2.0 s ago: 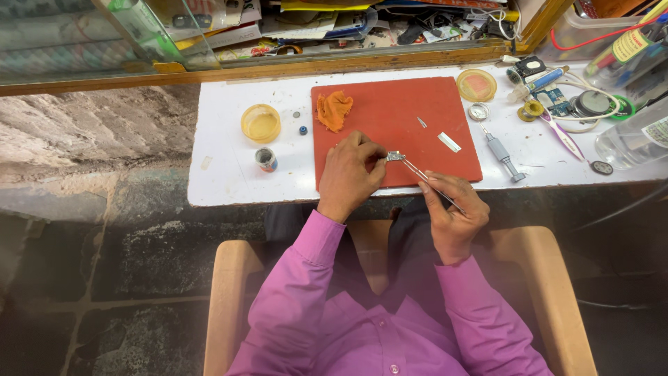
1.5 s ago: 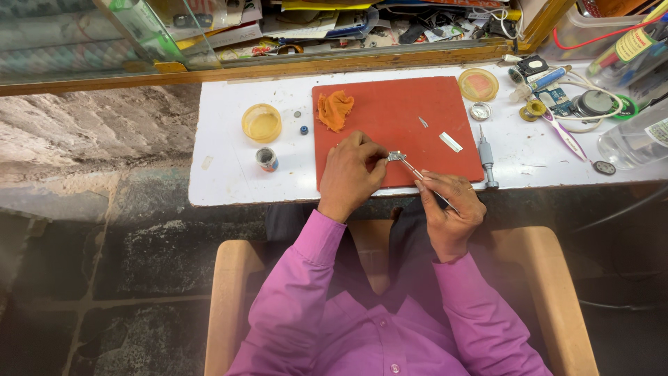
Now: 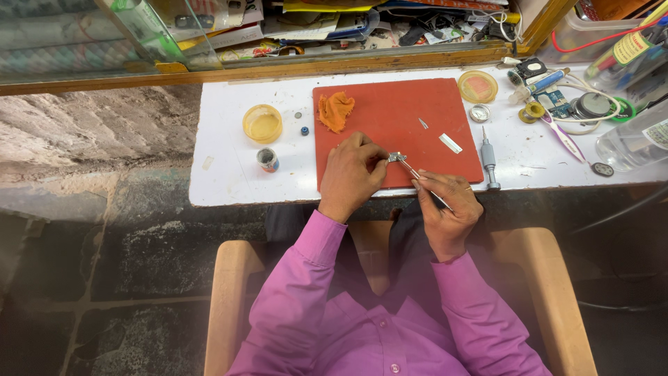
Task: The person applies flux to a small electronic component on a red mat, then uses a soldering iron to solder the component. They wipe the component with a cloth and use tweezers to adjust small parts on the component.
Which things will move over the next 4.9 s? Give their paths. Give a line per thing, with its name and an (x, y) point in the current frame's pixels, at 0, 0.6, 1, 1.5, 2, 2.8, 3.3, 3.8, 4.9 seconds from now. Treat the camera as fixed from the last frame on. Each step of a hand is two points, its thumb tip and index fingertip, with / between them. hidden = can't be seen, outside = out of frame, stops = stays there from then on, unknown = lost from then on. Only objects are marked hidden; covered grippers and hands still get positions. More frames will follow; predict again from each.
metal tweezers: (426, 184) (426, 186) (427, 184) (428, 184) (426, 183) (424, 185) (424, 186) (425, 186) (471, 182)
right hand: (416, 182)/(420, 178) (415, 184)/(420, 180) (417, 184)/(422, 179) (418, 181)/(423, 176) (417, 182)/(421, 176) (415, 184)/(420, 180) (415, 185)/(419, 181) (417, 183)/(420, 181) (461, 179)/(471, 173)

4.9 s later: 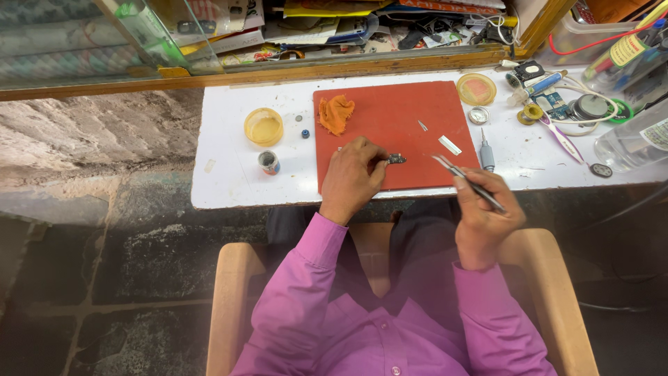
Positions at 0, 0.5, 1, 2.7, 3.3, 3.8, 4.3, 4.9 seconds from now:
metal tweezers: (470, 184) (546, 182) (504, 127) hidden hidden hidden (546, 139) hidden
grey precision screwdriver: (486, 157) (486, 157) (486, 157) (486, 157) (486, 157) (503, 159) (527, 118) (527, 118)
orange cloth: (335, 114) (335, 114) (335, 114) (335, 114) (335, 114) (335, 114) (335, 114) (325, 89)
left hand: (384, 162)/(384, 160) (383, 164)/(383, 160) (374, 162)/(379, 156) (334, 190)/(342, 177) outside unknown
right hand: (460, 181)/(469, 174) (540, 177)/(560, 171) (493, 128)/(504, 121) unknown

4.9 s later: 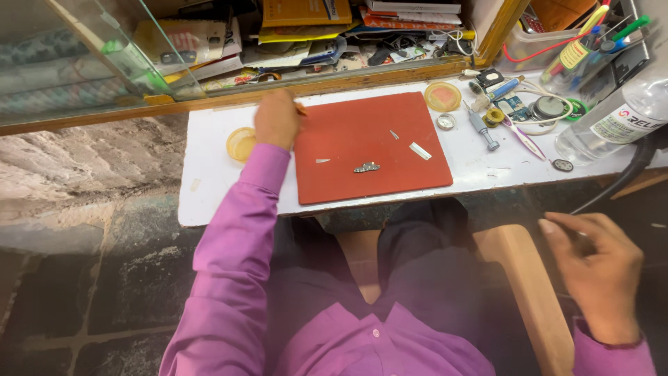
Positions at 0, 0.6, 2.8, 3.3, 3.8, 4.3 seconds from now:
orange cloth: (300, 110) (269, 99) stops
black hot air gun with hose: hidden hidden outside (320, 252) (284, 267) hidden
clear plastic pump bottle: (616, 123) (616, 123) (616, 123) (616, 123) (616, 123) (599, 99)
left hand: (295, 112)/(291, 106) (272, 176)/(271, 176) (389, 293)/(389, 275) (379, 282)/(386, 257) (354, 296)/(362, 285) unknown
right hand: (548, 226)/(553, 220) (661, 245)/(649, 243) outside (471, 368)/(463, 336) (590, 159)/(632, 148) (583, 136)/(604, 140)

